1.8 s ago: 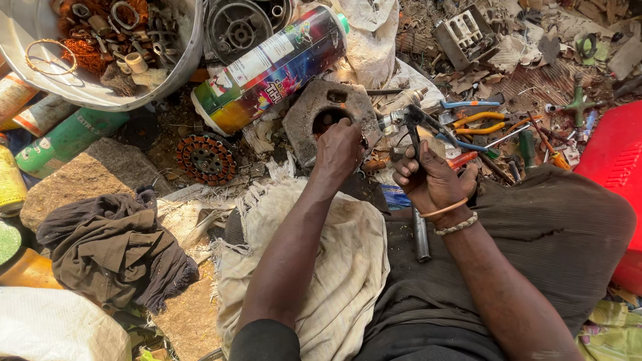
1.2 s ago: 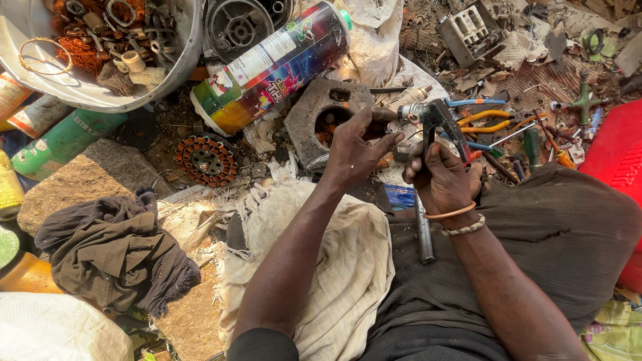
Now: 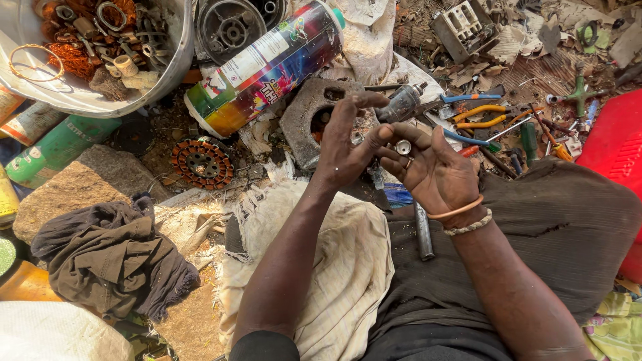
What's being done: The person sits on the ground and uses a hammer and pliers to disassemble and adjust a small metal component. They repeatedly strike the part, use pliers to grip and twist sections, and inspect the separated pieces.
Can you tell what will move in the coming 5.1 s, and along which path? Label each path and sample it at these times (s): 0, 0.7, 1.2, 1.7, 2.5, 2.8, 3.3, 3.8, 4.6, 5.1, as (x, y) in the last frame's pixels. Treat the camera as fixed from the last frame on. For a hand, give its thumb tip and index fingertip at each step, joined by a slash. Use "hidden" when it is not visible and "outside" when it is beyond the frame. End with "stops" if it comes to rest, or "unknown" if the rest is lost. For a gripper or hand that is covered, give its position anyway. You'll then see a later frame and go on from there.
metal valve with black lever handles: hidden (363, 166) (363, 166) (373, 162) (355, 105) (334, 90) (329, 87) (332, 83) stops
steel chisel: (312, 161) (312, 161) (312, 161) (342, 144) (259, 78) (242, 80) (295, 92) (280, 83) (242, 79) (247, 69)
left hand: (392, 129)/(379, 98) (333, 94)/(343, 100) (201, 102)/(220, 98) (349, 156)/(336, 131) (300, 76)/(293, 82) (285, 72)/(280, 77) (323, 104)/(313, 98) (312, 90)/(306, 86) (282, 75)/(281, 86) (273, 78)/(285, 77)
right hand: (439, 126)/(395, 125) (374, 187)/(376, 185) (347, 136)/(346, 121) (365, 179)/(380, 162) (393, 118)/(386, 110) (363, 98)/(359, 93) (353, 106)/(352, 99) (356, 105)/(349, 98) (352, 95)/(349, 87) (357, 82)/(348, 82)

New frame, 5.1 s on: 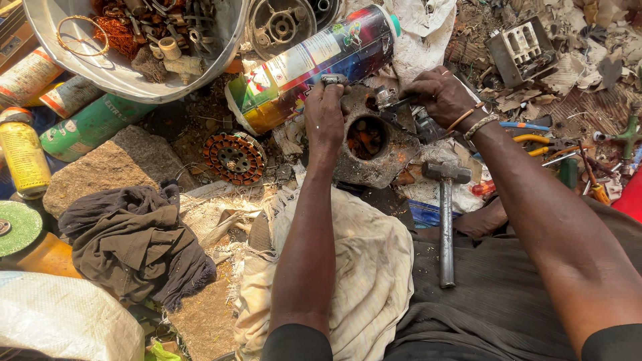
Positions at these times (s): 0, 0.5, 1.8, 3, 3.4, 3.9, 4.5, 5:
metal valve with black lever handles: (389, 99) (397, 100) (397, 100) (397, 100) (397, 100) (385, 103) (376, 110) (376, 110)
steel hammer: (445, 211) (445, 211) (445, 211) (447, 168) (440, 228) (438, 240) (438, 240) (439, 232)
steel chisel: (333, 83) (363, 76) (403, 105) (395, 126) (375, 100) (373, 85) (383, 87) (396, 101)
left hand: (334, 86)/(344, 86) (376, 88)/(373, 77) (408, 116)/(413, 91) (397, 135)/(397, 118) (389, 110)/(386, 95) (389, 96)/(384, 81) (399, 101)/(395, 80) (404, 111)/(403, 88)
right hand: (411, 99)/(401, 98) (412, 102)/(417, 80) (415, 205)/(417, 195) (433, 183)/(463, 143) (431, 221)/(441, 203) (374, 127)/(384, 105) (419, 175)/(426, 165) (434, 205)/(440, 196)

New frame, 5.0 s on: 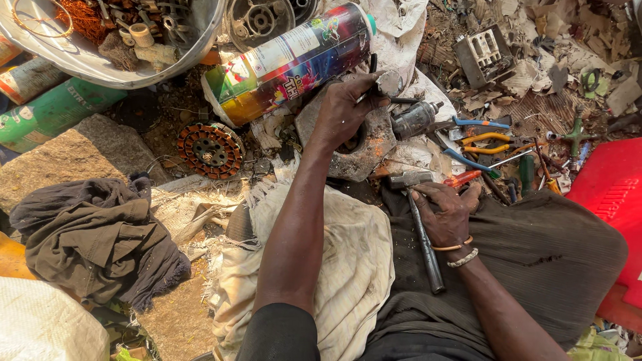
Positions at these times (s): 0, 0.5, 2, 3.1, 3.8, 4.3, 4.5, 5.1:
metal valve with black lever handles: (375, 78) (375, 78) (357, 100) (365, 85) (370, 78) stops
steel hammer: (419, 219) (419, 217) (408, 223) (408, 223) (411, 221) (426, 214) (453, 184) (526, 200)
steel chisel: (384, 86) (385, 88) (384, 104) (379, 101) (385, 94) (382, 96) stops
left hand: (387, 102)/(386, 80) (387, 103)/(387, 88) (355, 116)/(361, 86) (357, 108)/(371, 90) (377, 105)/(379, 88) (378, 108)/(382, 87) (377, 109)/(382, 89) (377, 111)/(380, 92)
right hand: (414, 194)/(419, 186) (413, 195)/(417, 187) (381, 108)/(400, 84) (379, 103)/(398, 80) (399, 185)/(423, 164) (414, 202)/(420, 201) (441, 184)/(459, 165) (579, 143)/(571, 135)

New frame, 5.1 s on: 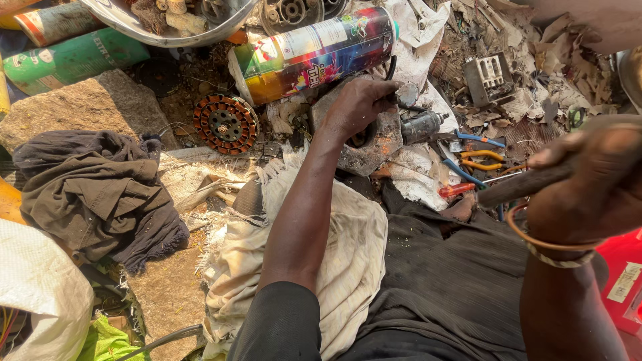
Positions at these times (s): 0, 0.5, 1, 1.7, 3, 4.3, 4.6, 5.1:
metal valve with black lever handles: (390, 76) (390, 76) (390, 76) (390, 76) (390, 76) (390, 76) (393, 84) (434, 109)
steel hammer: (562, 172) (590, 131) (556, 118) (585, 171) (435, 133) (452, 207) stops
steel chisel: (402, 95) (405, 93) (402, 94) (400, 94) (391, 96) (405, 155) stops
left hand: (395, 105)/(400, 87) (397, 102)/(402, 83) (397, 102)/(404, 86) (393, 100)/(399, 86) (395, 109)/(400, 97) (422, 222)/(416, 212) (390, 106)/(384, 97) (437, 134)/(433, 95)
right hand: (597, 138)/(589, 131) (558, 147)/(557, 146) (517, 140)/(516, 146) (494, 123)/(486, 138) (421, 138)/(426, 134) (434, 149)/(446, 123) (412, 93)/(401, 86) (450, 110)/(433, 117)

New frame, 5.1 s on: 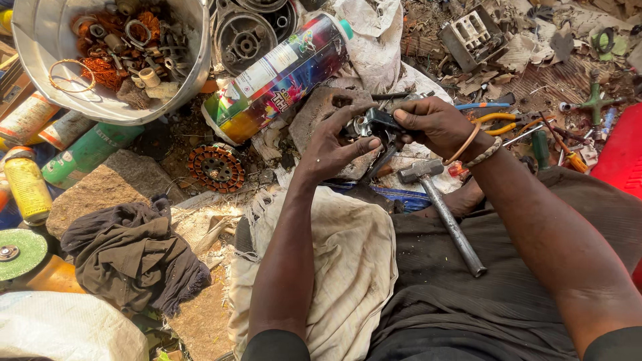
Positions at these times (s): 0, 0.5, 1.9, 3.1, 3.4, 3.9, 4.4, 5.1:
metal valve with black lever handles: (372, 122) (364, 123) (347, 110) (337, 115) (342, 116) (331, 112) (341, 108) (344, 116)
yellow-handled pliers: (501, 122) (501, 122) (501, 122) (501, 122) (488, 149) (491, 147) (448, 162) (391, 208)
left hand: (380, 146)/(372, 107) (379, 138)/(366, 105) (314, 104)/(334, 99) (318, 102)/(324, 108) (328, 108)/(333, 104) (329, 101)/(338, 100) (341, 103)/(356, 113) (337, 102)/(348, 119)
right hand: (399, 113)/(387, 123) (391, 116)/(386, 131) (496, 141)/(491, 135) (445, 141)/(449, 126) (490, 148)/(511, 146) (508, 153)/(510, 147) (438, 194)/(423, 168) (404, 234)/(375, 198)

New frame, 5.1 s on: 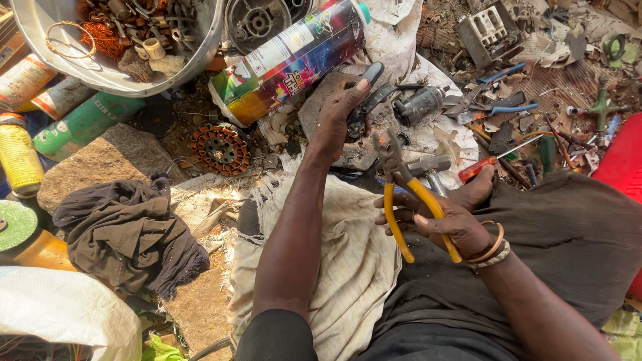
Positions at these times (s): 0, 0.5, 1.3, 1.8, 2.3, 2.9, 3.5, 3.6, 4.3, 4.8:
metal valve with black lever handles: (366, 98) (379, 104) (382, 99) (381, 99) (387, 110) (391, 106) (388, 103) (387, 107) (342, 99) (337, 117)
yellow-handled pliers: (409, 196) (398, 193) (410, 179) (409, 185) (409, 192) (424, 190) (416, 177) (416, 184) (423, 193) (443, 199)
left hand: (360, 82)/(368, 102) (378, 106)/(373, 123) (395, 107)/(383, 117) (393, 107)/(382, 119) (401, 115)/(392, 117) (404, 105)/(394, 116) (392, 98)/(397, 102) (392, 95)/(397, 108) (351, 83)/(338, 80) (331, 98)/(323, 99)
right hand: (420, 223)/(390, 185) (414, 209)/(392, 189) (424, 201)/(422, 174) (430, 198)/(414, 182) (432, 208)/(402, 196) (433, 209)/(423, 207) (430, 204)/(415, 182) (432, 205)/(418, 204) (430, 210)/(416, 211) (434, 209)/(418, 202)

